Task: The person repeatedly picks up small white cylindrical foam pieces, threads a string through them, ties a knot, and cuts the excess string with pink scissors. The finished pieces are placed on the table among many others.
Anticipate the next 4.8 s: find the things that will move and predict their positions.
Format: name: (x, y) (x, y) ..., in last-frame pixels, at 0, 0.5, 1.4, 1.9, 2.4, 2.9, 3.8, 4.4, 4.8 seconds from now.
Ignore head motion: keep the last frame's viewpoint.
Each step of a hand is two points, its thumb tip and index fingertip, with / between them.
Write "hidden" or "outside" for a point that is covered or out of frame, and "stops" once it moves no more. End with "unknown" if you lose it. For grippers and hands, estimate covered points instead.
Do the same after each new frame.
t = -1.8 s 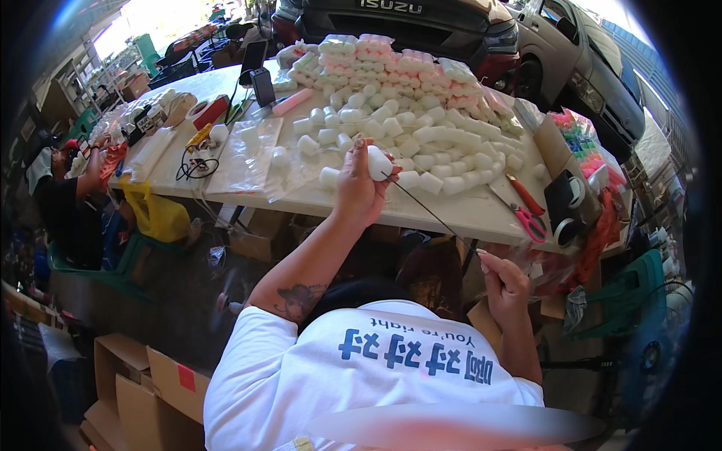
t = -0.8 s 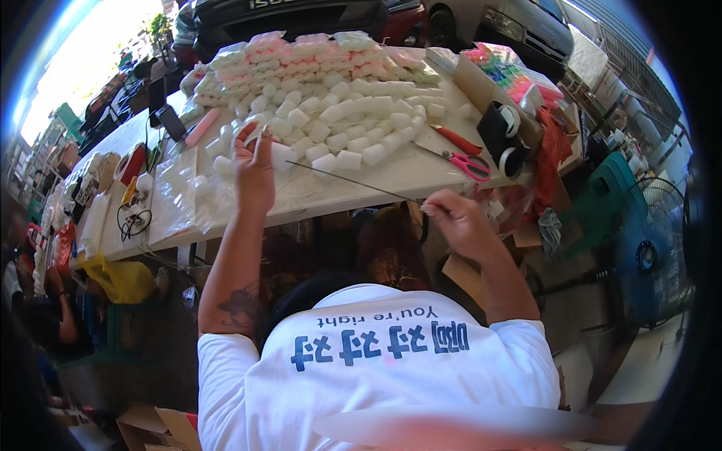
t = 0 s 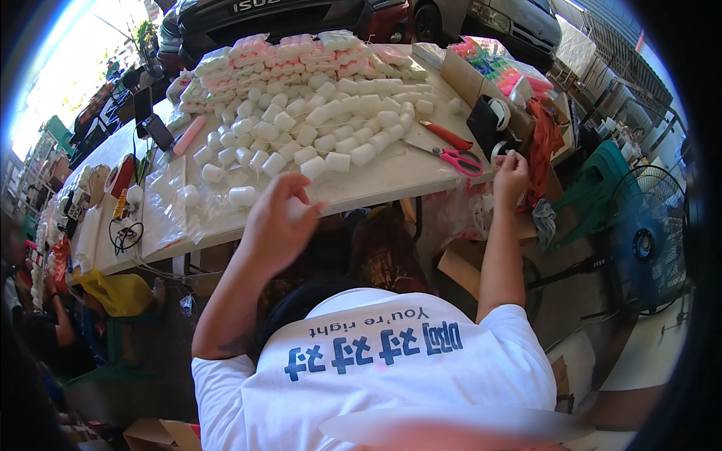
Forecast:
white cylindrical foam piece: (297, 209) hidden hidden (286, 192) (305, 207) (311, 211) (316, 206) stops
left hand: (317, 202)/(307, 188) (298, 319)/(310, 285) (559, 330)/(571, 224) (279, 183)/(286, 170) (287, 216)/(308, 182) (295, 221)/(312, 184) (311, 222)/(311, 183) (314, 222)/(313, 179) (317, 223)/(317, 180)
right hand: (508, 153)/(507, 152) (370, 375)/(361, 371) (400, 154)/(402, 144) (395, 160)/(399, 155) (363, 221)/(362, 211) (354, 227)/(353, 215) (362, 221)/(362, 213) (356, 218)/(356, 211) (356, 219)/(356, 211)

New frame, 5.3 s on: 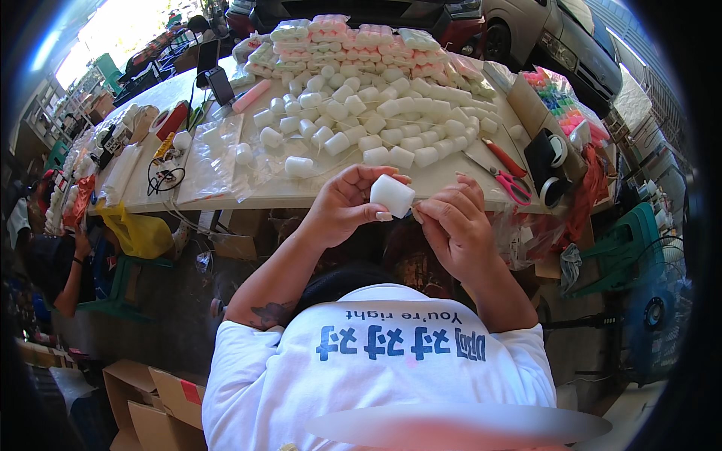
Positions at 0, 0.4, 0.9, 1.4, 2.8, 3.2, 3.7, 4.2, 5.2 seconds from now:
white cylindrical foam piece: (391, 196) (395, 197) (392, 193) (395, 195) (398, 197) (399, 197) (397, 197) (396, 204) (412, 205)
left hand: (386, 211)/(393, 170) (389, 214)/(396, 171) (386, 207)/(391, 167) (389, 211)/(395, 168) (391, 213)/(397, 170) (395, 215)/(399, 171) (390, 212)/(394, 174) (390, 229)/(393, 181) (402, 228)/(407, 186)
right hand: (420, 217)/(422, 209) (420, 218)/(423, 207) (422, 215)/(426, 204) (423, 214)/(426, 206) (427, 214)/(429, 206) (431, 212)/(428, 207) (425, 215)/(427, 208) (424, 220)/(424, 211) (412, 226)/(418, 185)

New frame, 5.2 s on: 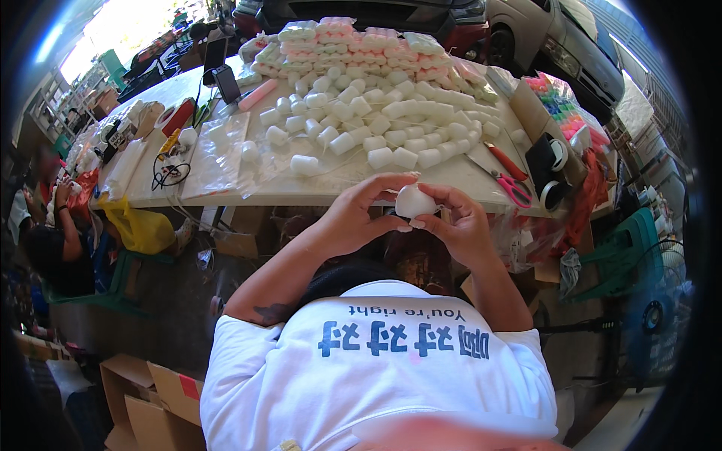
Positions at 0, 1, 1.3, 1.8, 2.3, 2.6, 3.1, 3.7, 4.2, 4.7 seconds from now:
white cylindrical foam piece: (415, 203) (419, 195) (419, 195) (414, 196) (423, 184) (408, 184) (401, 182) (253, 145) (234, 166) (249, 168)
short white string: hidden (395, 185) (396, 191) (394, 180) (391, 169) (384, 169) (380, 170) hidden hidden hidden
left hand: (405, 226)/(411, 184) (383, 191)/(389, 181) (390, 200)/(395, 188) (388, 196)/(391, 189) (369, 170)/(380, 172) (379, 167)/(393, 169) (368, 160)/(385, 162) (219, 136)/(238, 117) (205, 160)/(219, 139) (222, 158)/(236, 137)
right hand: (415, 224)/(421, 185) (414, 214)/(429, 188) (418, 212)/(428, 191) (415, 212)/(425, 192) (419, 201)/(437, 177) (407, 201)/(421, 177) (401, 199)/(411, 175) (634, 157)/(639, 145) (598, 158)/(601, 147) (601, 154)/(604, 147)

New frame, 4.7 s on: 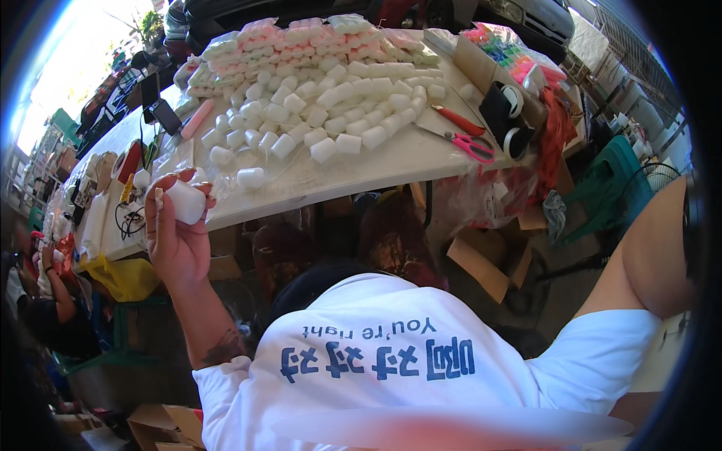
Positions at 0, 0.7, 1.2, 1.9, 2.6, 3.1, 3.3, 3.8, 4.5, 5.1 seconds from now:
white cylindrical foam piece: (185, 202) (261, 162) (264, 172) (262, 175) (323, 173) (331, 166) (310, 161) (260, 150) (270, 150) (186, 147)
pink scissors: (464, 143) (458, 141) (465, 154) (444, 160) (407, 152) (374, 172) (377, 167) (501, 154) (328, 200) (466, 167)
left hand: (158, 201)/(166, 176) (244, 157)/(270, 147) (270, 167)/(269, 157) (264, 174)/(277, 169) (344, 178)/(332, 162) (349, 171)/(337, 160) (344, 168)/(330, 158) (260, 129)/(275, 129) (241, 143)/(269, 122) (190, 149)/(175, 139)
right hand: (557, 89)/(559, 81) (468, 141)/(469, 135) (482, 168)/(474, 151) (434, 184)/(426, 155) (379, 182)/(391, 126) (359, 183)/(353, 132) (364, 189)/(361, 148) (449, 157)/(459, 113) (331, 217)/(327, 216) (476, 181)/(481, 164)

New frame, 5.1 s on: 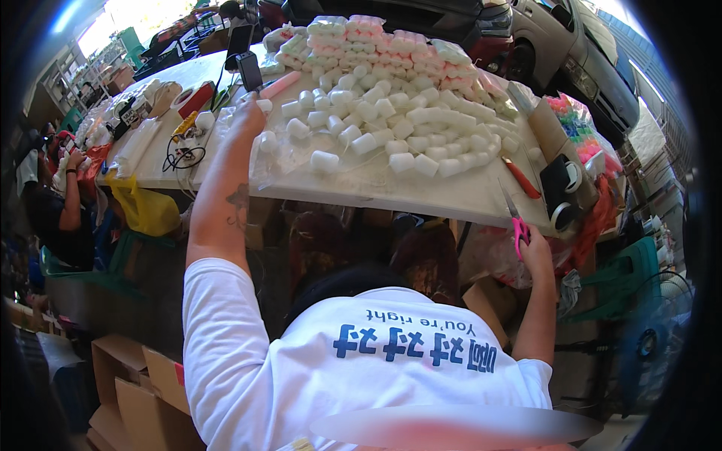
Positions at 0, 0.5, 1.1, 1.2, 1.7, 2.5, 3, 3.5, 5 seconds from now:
pink scissors: (517, 223) (505, 189) stops
plastic pack of tissues: (594, 165) (594, 165) (593, 164) (597, 164) (596, 132) (412, 184) (377, 158) (378, 167) (354, 167)
white tissue sheet: hidden hidden hidden hidden hidden hidden (460, 162) (532, 373) (424, 193)
left hand: (266, 111)/(254, 95) (333, 122)/(332, 110) (376, 161)/(378, 131) (375, 159)/(379, 131) (427, 172)/(426, 127) (401, 157)/(396, 127) (355, 135)/(373, 133) (343, 139)/(365, 135) (325, 134)/(351, 130)
right hand: (519, 239)/(528, 225) (512, 193)/(512, 190) (590, 165)/(599, 171) (598, 163)/(604, 170) (607, 131)/(603, 138) (417, 187)/(417, 173) (504, 176)/(498, 153) (533, 383)/(444, 353) (465, 233)/(447, 209)

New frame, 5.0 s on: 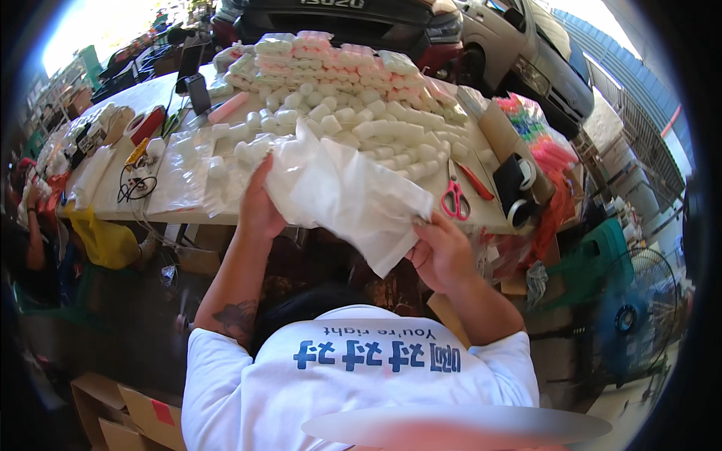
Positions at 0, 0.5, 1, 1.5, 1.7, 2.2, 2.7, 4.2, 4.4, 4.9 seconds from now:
plastic pack of tissues: (298, 186) (285, 193) (292, 195) (282, 191) (293, 194) (376, 192) (559, 136) (566, 151) stops
white tissue sheet: (370, 205) (207, 307) (415, 323) (466, 318) (476, 317) (392, 209) (536, 155) (502, 369) (493, 364) (481, 385)
left hand: (269, 153)/(295, 148) (259, 164)/(283, 159) (265, 165)/(290, 159) (256, 163)/(282, 156) (266, 163)/(294, 157) (361, 176)/(368, 171) (412, 208)/(411, 177) outside/(377, 434) outside/(338, 442) outside/(387, 444)
right hand: (415, 241)/(395, 219) (540, 398)/outside (371, 419)/(349, 442) (470, 391)/(463, 396) (528, 296)/(508, 293) (392, 218)/(400, 181) (564, 147)/(563, 150) (575, 383)/(576, 381) (591, 392)/(585, 380) (550, 413)/(549, 402)

